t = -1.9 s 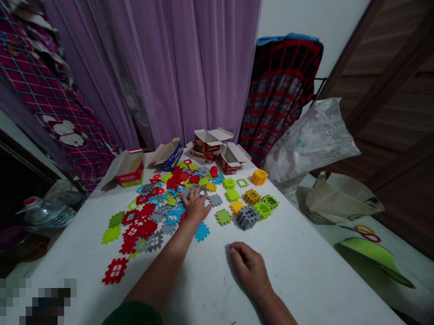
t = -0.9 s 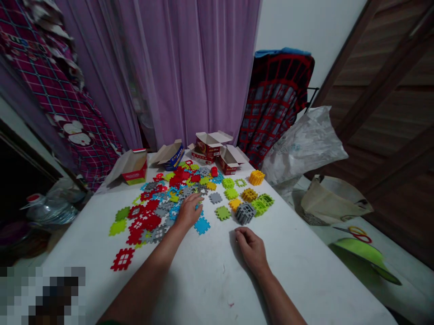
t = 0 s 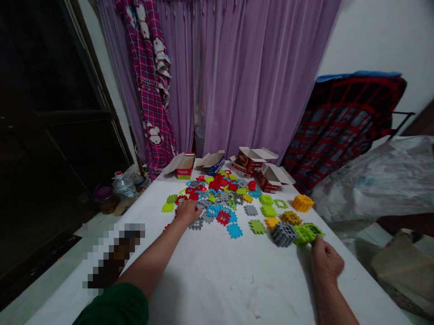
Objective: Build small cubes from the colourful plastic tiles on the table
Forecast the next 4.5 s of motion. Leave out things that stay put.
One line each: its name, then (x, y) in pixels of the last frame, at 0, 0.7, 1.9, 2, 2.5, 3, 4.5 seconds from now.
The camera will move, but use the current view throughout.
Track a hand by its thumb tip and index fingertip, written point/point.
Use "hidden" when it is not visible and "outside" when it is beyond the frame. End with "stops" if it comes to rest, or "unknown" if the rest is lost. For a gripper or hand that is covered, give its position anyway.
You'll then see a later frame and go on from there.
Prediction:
left hand: (200, 210)/(198, 205) (208, 223)/(209, 225) (238, 215)/(235, 204) (245, 213)/(242, 203) (249, 213)/(244, 207) (248, 213)/(244, 206) (206, 217)/(210, 211)
right hand: (317, 237)/(311, 242) (317, 235)/(310, 241) (319, 235)/(312, 243) (323, 236)/(315, 244) stops

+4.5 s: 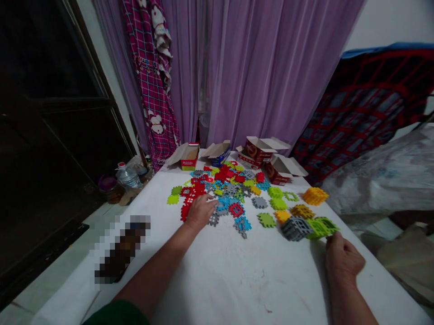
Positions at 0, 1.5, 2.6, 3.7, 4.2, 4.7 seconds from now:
grey square frame tile: hidden (235, 211) (245, 205) (252, 210) (252, 210) (249, 207)
left hand: (212, 210)/(216, 203) (233, 222)/(225, 220) (246, 213)/(240, 204) (233, 213)/(234, 211) (242, 211)/(245, 207) (246, 213)/(248, 199)

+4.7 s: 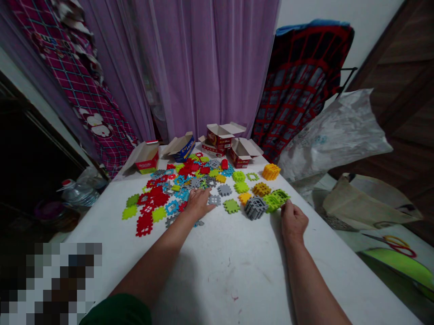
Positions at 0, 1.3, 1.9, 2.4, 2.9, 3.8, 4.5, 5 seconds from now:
grey square frame tile: hidden hidden hidden hidden hidden (195, 184) (179, 202) (186, 214)
left hand: (213, 206)/(213, 191) (208, 208)/(208, 203) (207, 208)/(213, 198) (210, 208)/(212, 199) (197, 225)/(200, 216) (169, 218)/(173, 207) (172, 216)/(171, 207) (170, 214)/(173, 209)
right hand: (287, 198)/(281, 210) (286, 199)/(281, 210) (286, 199)/(281, 210) (286, 199)/(281, 210) (289, 201)/(283, 210) (195, 187)/(197, 178) (181, 196)/(184, 192) (184, 219)/(188, 211)

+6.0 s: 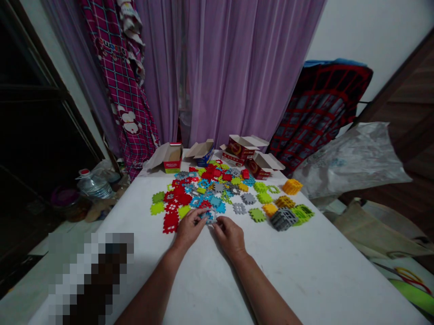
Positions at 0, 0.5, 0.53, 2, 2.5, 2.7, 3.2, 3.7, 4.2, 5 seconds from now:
grey square frame tile: (210, 216) (208, 218) (209, 218) (239, 208) stops
left hand: (205, 218)/(206, 212) (203, 217)/(204, 212) (203, 217)/(205, 213) (204, 218)/(206, 215) (204, 218)/(206, 215) (204, 218)/(207, 215) (204, 218)/(207, 215) (203, 218)/(206, 216) (197, 217)/(202, 215) (178, 208)/(181, 206)
right hand: (216, 225)/(215, 222) (213, 227)/(213, 217) (213, 228)/(213, 217) (238, 213)/(246, 215) (240, 214)/(246, 214) (243, 214)/(241, 208) (242, 213)/(239, 210) (244, 218)/(240, 212) (226, 226)/(223, 227) (217, 192)/(216, 183)

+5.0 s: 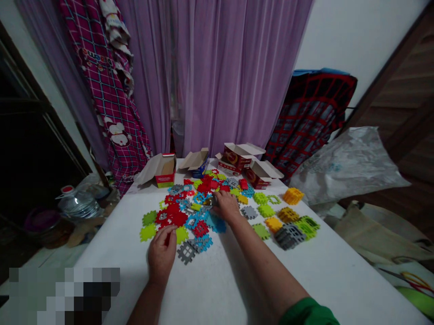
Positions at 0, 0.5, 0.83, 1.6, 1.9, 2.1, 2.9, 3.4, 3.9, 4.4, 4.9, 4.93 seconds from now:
solid grey tile: (215, 199) (210, 230) (212, 233) (238, 218) (249, 212) stops
left hand: (172, 231)/(176, 228) (174, 233)/(179, 229) (174, 233)/(180, 229) (175, 233)/(179, 229) (174, 232)/(178, 229) (175, 232)/(177, 228) (175, 232)/(177, 229) (183, 237)/(187, 233) (201, 231)/(201, 223) (191, 221)/(195, 218) (183, 193)/(181, 189) (183, 194)/(183, 191)
right hand: (215, 207)/(214, 197) (205, 233)/(209, 225) (222, 246)/(225, 239) (239, 225)/(244, 223) (250, 217)/(255, 215) (252, 217)/(257, 216) (246, 221)/(247, 219) (229, 253)/(226, 255) (239, 251)/(234, 256) (239, 240)/(235, 246) stops

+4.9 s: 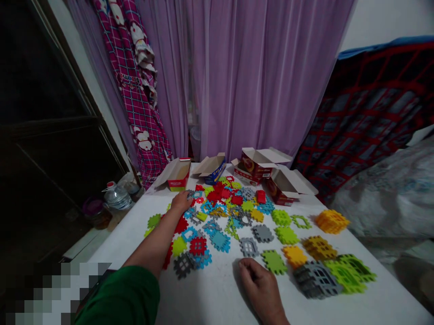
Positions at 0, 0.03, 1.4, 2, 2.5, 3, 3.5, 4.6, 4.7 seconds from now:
grey window tile: (188, 195) (188, 196) (229, 258) (240, 270) (244, 267) (249, 271) (267, 269) (324, 277) (325, 277)
left hand: (192, 199)/(192, 194) (193, 200)/(193, 196) (222, 246)/(224, 242) (237, 271)/(231, 264) (242, 264)/(233, 266) (246, 273)/(239, 271) (244, 269)/(240, 275) (248, 276)/(240, 278) (248, 276)/(240, 278)
right hand: (239, 265)/(238, 271) (239, 265)/(238, 272) (237, 272)/(238, 258) (250, 266)/(245, 262) (253, 286)/(255, 280) (249, 287)/(255, 277) (269, 286)/(276, 277) (328, 289)/(339, 286) (330, 289)/(341, 287)

